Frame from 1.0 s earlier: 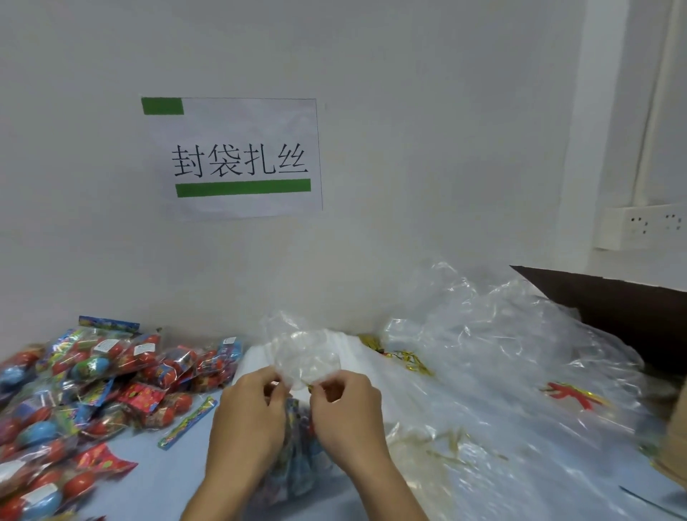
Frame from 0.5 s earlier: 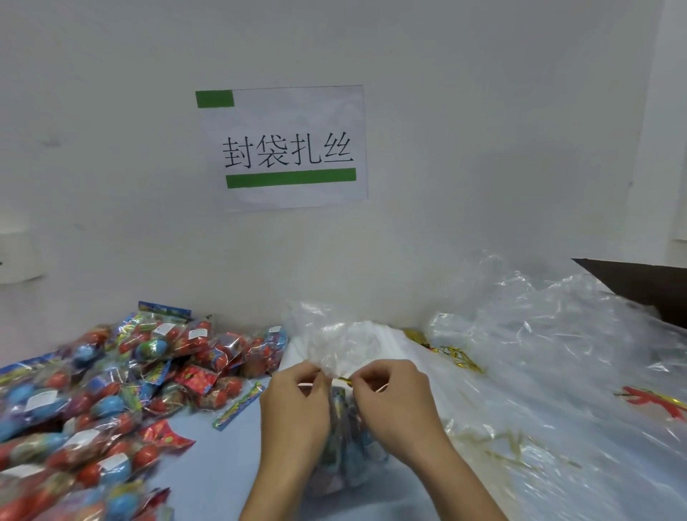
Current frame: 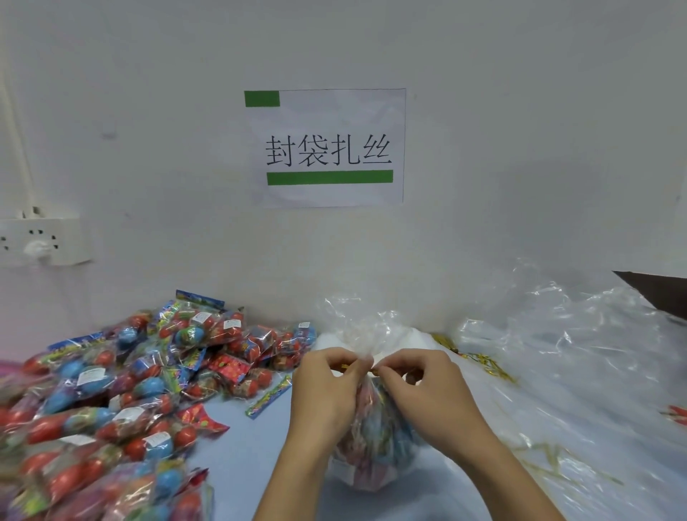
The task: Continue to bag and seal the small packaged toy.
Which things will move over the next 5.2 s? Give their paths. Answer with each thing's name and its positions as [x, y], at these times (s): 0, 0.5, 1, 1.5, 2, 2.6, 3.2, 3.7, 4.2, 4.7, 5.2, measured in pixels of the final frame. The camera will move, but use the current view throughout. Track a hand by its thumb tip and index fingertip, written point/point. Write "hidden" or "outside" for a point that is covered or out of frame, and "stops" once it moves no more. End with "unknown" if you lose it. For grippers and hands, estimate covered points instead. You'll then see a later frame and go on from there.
clear plastic bag of colorful toys: [372, 424] [378, 417] [387, 416] [394, 430] [395, 444] [407, 454] [408, 436] [415, 434] [412, 428] [409, 424] [397, 424]
gold twist tie: [367, 370] [371, 364] [383, 364] [390, 365] hidden hidden hidden [402, 371] [399, 370] stops
left hand: [370, 352]/[376, 367] [374, 347]/[378, 361] [380, 347]/[385, 367] [391, 357]/[392, 367] [397, 367]/[390, 375] [403, 384]/[411, 377] [398, 358]/[408, 380] [400, 364]/[409, 370] [392, 370]/[413, 372] [389, 363]/[394, 375] [392, 364]/[400, 378]
right hand: [381, 367]/[369, 375] [382, 358]/[366, 369] [388, 357]/[375, 364] [382, 371]/[382, 371] [380, 380]/[376, 377] [392, 387]/[388, 391] [405, 371]/[400, 384] [406, 371]/[405, 386] [403, 370]/[402, 389] [399, 361]/[401, 380] [393, 364]/[397, 386]

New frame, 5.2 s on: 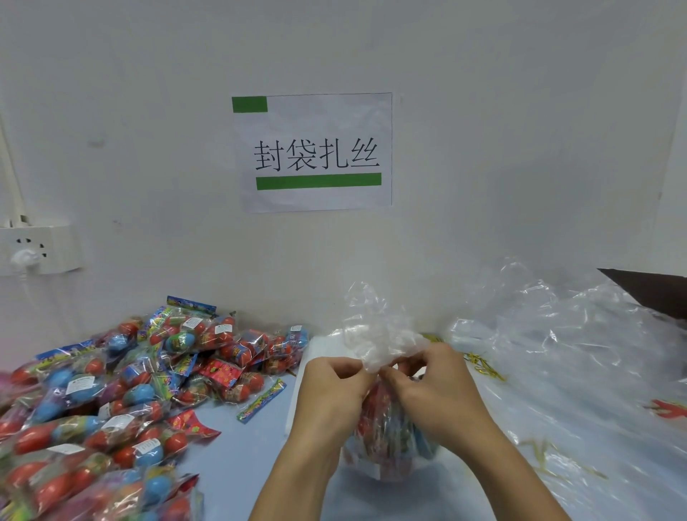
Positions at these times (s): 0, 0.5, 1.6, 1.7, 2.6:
clear plastic bag of colorful toys: [384, 424] [399, 427] [401, 430] [400, 431] [397, 427]
left hand: [380, 365]/[387, 379] [385, 368]/[392, 365] [387, 369]/[395, 359] [387, 371]/[394, 363] [388, 362]/[397, 367]
right hand: [380, 365]/[383, 386] [394, 368]/[389, 376] [396, 367]/[389, 374] [393, 365]/[388, 374] [387, 360]/[382, 372]

